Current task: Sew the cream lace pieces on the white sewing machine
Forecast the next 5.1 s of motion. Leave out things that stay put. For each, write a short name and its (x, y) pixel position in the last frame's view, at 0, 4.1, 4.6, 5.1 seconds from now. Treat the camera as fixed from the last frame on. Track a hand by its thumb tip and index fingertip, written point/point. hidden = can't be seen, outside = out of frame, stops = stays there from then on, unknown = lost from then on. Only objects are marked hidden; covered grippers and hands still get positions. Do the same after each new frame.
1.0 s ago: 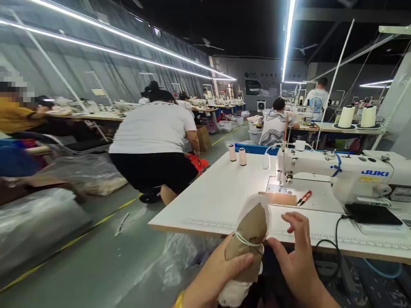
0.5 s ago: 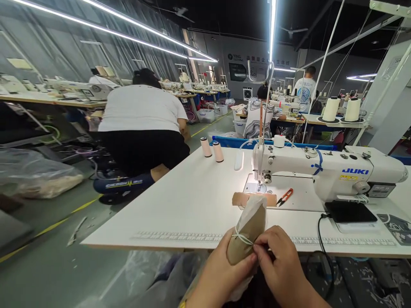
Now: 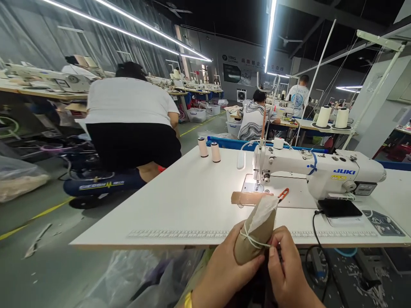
bundle of cream lace pieces with brown paper: (255, 231) hidden hidden (212, 211)
white tie string: (253, 239) (256, 201) (336, 196) (329, 202)
right hand: (273, 246)/(270, 253) (268, 199)/(272, 198) (340, 184)/(341, 186) (222, 208)/(217, 203)

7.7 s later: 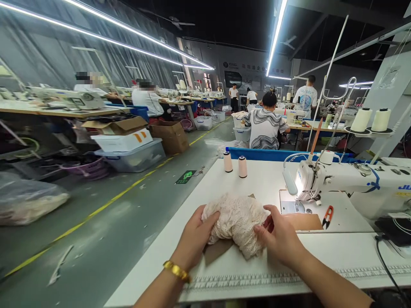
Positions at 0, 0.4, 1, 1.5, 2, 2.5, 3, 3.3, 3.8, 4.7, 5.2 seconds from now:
bundle of cream lace pieces with brown paper: (236, 222) (234, 227) (243, 224) (241, 224) (247, 228) (244, 223) (248, 229) (246, 226) (241, 228) (234, 205) (200, 256)
small brown card piece: hidden hidden hidden hidden hidden hidden hidden hidden (257, 233) (241, 222) (233, 217)
left hand: (222, 210)/(219, 206) (231, 211)/(227, 201) (231, 212)/(223, 203) (233, 213)/(224, 205) (247, 220)/(230, 199) (239, 216)/(227, 203) (245, 217)/(228, 202) (239, 217)/(228, 204) (237, 216)/(227, 204) (235, 192)/(231, 180) (197, 243)/(200, 229)
right hand: (259, 226)/(261, 210) (245, 213)/(243, 206) (272, 215)/(274, 212) (263, 221)/(265, 208) (243, 205)/(241, 202) (260, 228)/(258, 217) (246, 213)/(239, 219) (266, 230)/(261, 220) (250, 213)/(245, 216) (253, 199)/(251, 183) (206, 268)/(206, 235)

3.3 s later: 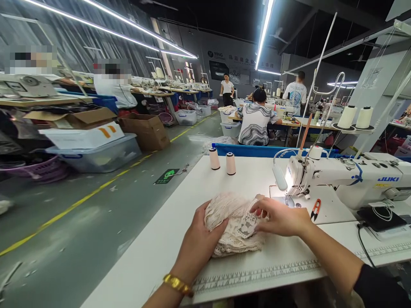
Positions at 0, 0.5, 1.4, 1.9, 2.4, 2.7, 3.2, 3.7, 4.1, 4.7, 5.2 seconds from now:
bundle of cream lace pieces with brown paper: (234, 224) (228, 227) (221, 203) (183, 259) (181, 257) (197, 253) (175, 226) (220, 211) (212, 214) (216, 209) (216, 209)
small brown card piece: hidden (245, 231) (228, 221) (219, 216) (218, 221) (229, 227) (231, 224) hidden hidden hidden hidden
left hand: (226, 216)/(214, 203) (224, 215)/(212, 203) (220, 190)/(217, 177) (178, 247)/(181, 231) (165, 264)/(151, 240) (174, 256)/(176, 250) (166, 216)/(173, 203) (209, 196)/(212, 198) (193, 201)/(188, 194) (220, 200)/(213, 205) (287, 249)/(277, 241)
right hand: (254, 227)/(250, 217) (238, 211)/(233, 214) (240, 196)/(238, 180) (189, 272)/(189, 237) (202, 262)/(198, 240) (237, 235)/(231, 226) (237, 229)/(231, 226) (259, 212)/(251, 211) (239, 219)/(231, 207) (266, 232)/(259, 223) (322, 262)/(290, 237)

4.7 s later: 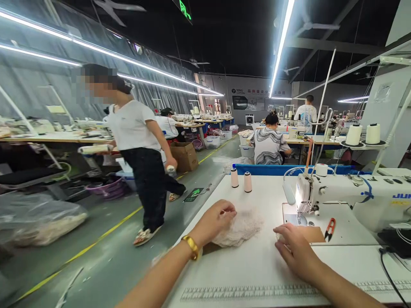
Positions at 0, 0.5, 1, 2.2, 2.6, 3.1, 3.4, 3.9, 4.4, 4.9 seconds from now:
single cream lace piece: hidden (298, 264) (336, 270) (297, 242) hidden hidden hidden (299, 238) (298, 238) (300, 233)
left hand: (240, 212)/(234, 216) (293, 252)/(285, 248) (333, 266)/(320, 250) (301, 223)/(293, 225) unknown
right hand: (279, 245)/(272, 235) (324, 268)/(299, 248) (326, 261)/(326, 256) (301, 228)/(304, 227) (347, 256)/(341, 256) unknown

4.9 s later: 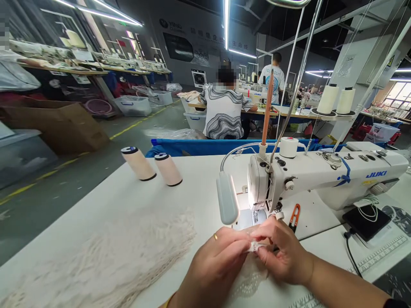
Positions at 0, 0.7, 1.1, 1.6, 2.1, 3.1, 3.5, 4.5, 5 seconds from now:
single cream lace piece: (250, 269) (256, 268) (260, 259) (259, 254) (260, 252) (261, 246) (260, 224) (259, 234) (256, 233)
left hand: (239, 248)/(251, 250) (254, 239)/(249, 245) unknown
right hand: (262, 248)/(252, 240) (258, 234)/(260, 238) (263, 232)/(257, 230) (266, 229)/(256, 233) (268, 223)/(260, 226) (271, 250)/(267, 238) (267, 221)/(264, 227) (261, 242)/(266, 248) (259, 255)/(268, 252)

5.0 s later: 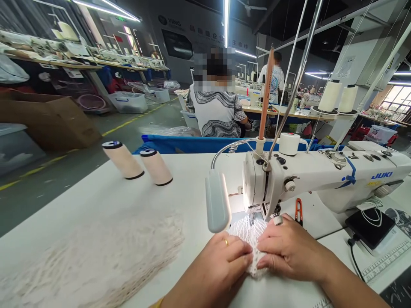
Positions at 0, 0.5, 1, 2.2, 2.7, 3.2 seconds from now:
single cream lace piece: (252, 240) (253, 232) (249, 228) (249, 226) (247, 220) (248, 218)
left hand: (250, 259)/(255, 272) (249, 244)/(255, 251) (243, 243)/(247, 246) (246, 250)/(256, 257) unknown
right hand: (254, 265)/(265, 262) (253, 260)/(257, 241) (263, 227)/(258, 236) (259, 247)/(259, 250) (262, 241)/(257, 245) (264, 237)/(261, 242)

